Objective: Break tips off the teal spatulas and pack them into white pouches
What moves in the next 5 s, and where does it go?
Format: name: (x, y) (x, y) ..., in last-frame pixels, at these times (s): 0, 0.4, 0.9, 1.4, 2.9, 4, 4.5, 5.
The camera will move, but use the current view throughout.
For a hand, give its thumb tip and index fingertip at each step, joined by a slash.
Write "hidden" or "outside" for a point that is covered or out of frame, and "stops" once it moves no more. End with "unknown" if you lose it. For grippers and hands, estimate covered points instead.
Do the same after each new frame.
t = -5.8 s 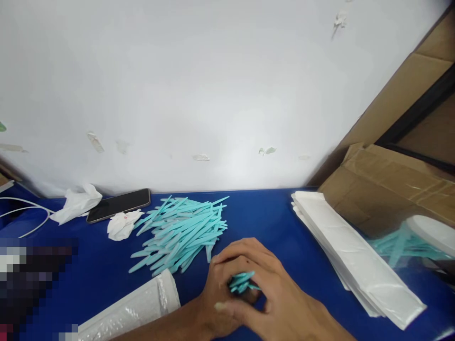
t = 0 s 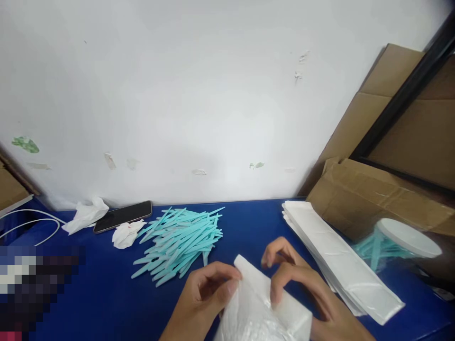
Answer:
white padded pouch: (259, 314) (286, 275) (270, 258) (261, 249) stops
bunch of teal spatulas: hidden hidden hidden (185, 229) (185, 204) (201, 220) (202, 224) (204, 224)
left hand: (239, 277)/(240, 280) (211, 291)/(221, 299) (186, 248)/(186, 228) (190, 246)/(190, 229) (196, 197)/(194, 209) (216, 219)/(213, 223) (212, 216)/(221, 220) (211, 216)/(221, 218)
right hand: (279, 309)/(275, 304) (270, 211)/(265, 220) (241, 215)/(237, 210) (229, 209)/(224, 210) (223, 198)/(218, 202) (207, 219)/(198, 229) (210, 200)/(213, 208) unknown

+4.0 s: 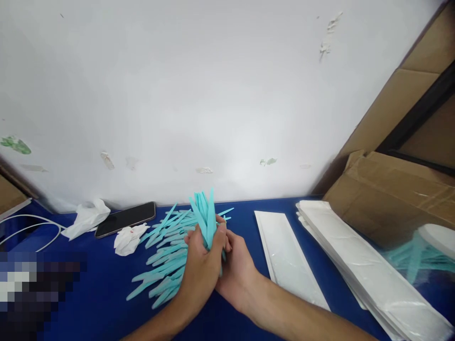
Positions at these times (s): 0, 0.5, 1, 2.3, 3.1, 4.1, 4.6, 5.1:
bunch of teal spatulas: (208, 227) (210, 232) (211, 232) (217, 227) (239, 218) (228, 227) (237, 218) (254, 201)
left hand: (226, 226)/(222, 231) (221, 223)/(231, 228) (219, 222)/(231, 224) (225, 215)/(232, 225) (222, 216)/(224, 220) (217, 233)/(225, 244) (209, 226)/(222, 225) (199, 242)/(196, 231)
right hand: (215, 226)/(205, 237) (218, 205)/(221, 213) unknown

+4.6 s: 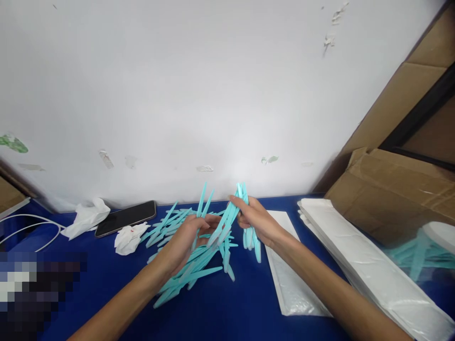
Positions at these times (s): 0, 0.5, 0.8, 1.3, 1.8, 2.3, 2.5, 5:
bunch of teal spatulas: (239, 217) (255, 200) (252, 208) (236, 237) (228, 244) (218, 254) (211, 252) (165, 215)
left hand: (210, 225)/(223, 224) (200, 242)/(196, 230) (193, 252)/(196, 234) (235, 224)/(245, 223) (250, 249)/(244, 264) (245, 237)/(219, 263) (240, 232)/(220, 254) (195, 197)/(213, 201)
right hand: (230, 195)/(240, 210) (253, 180)/(253, 190) (247, 179)/(244, 188) (227, 198)/(223, 202) (239, 185)/(221, 193) (266, 196)/(257, 190) (325, 221)/(341, 213) unknown

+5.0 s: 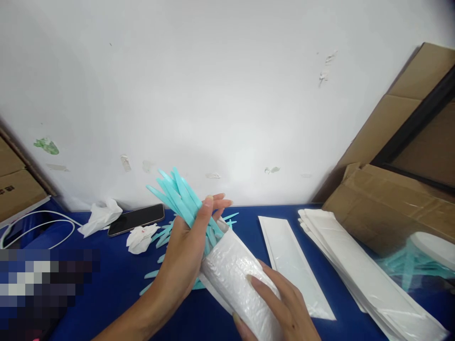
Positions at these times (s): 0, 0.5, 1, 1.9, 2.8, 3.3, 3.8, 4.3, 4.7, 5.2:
bunch of teal spatulas: (191, 212) (203, 214) (218, 224) (233, 217) hidden hidden hidden hidden hidden hidden
white padded pouch: hidden hidden (227, 303) (224, 292) (258, 290) (265, 299) (410, 317) (301, 270) (299, 268) (297, 270)
left hand: (216, 198)/(229, 202) (222, 206)/(236, 211) (237, 227)/(252, 228) (227, 216)/(221, 184) (243, 238)/(255, 236) (253, 253)/(264, 253) (262, 242)/(268, 237) (211, 243)/(207, 243) (208, 263)/(207, 243) (208, 264)/(213, 251)

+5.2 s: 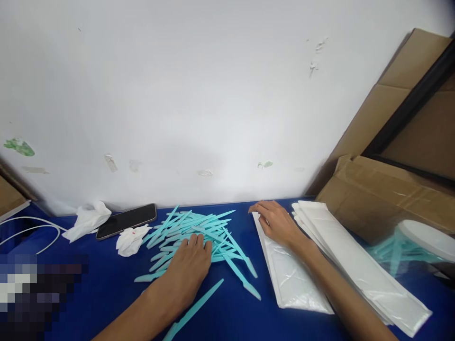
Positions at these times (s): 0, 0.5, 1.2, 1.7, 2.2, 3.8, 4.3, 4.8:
bunch of teal spatulas: hidden (195, 249) (189, 256) (193, 215) (197, 227) (211, 248) (226, 262) (225, 265)
left hand: (200, 263)/(207, 249) (200, 267)/(210, 250) (208, 270)/(206, 253) (207, 210)/(203, 219) (208, 214)/(208, 226) (228, 225)/(231, 223) (247, 245)/(254, 263) (251, 246)/(256, 267)
right hand: (264, 215)/(249, 213) (257, 224)/(242, 224) (239, 258)/(252, 264) (241, 228)/(245, 241) (214, 240)/(208, 245) (275, 230)/(265, 223) unknown

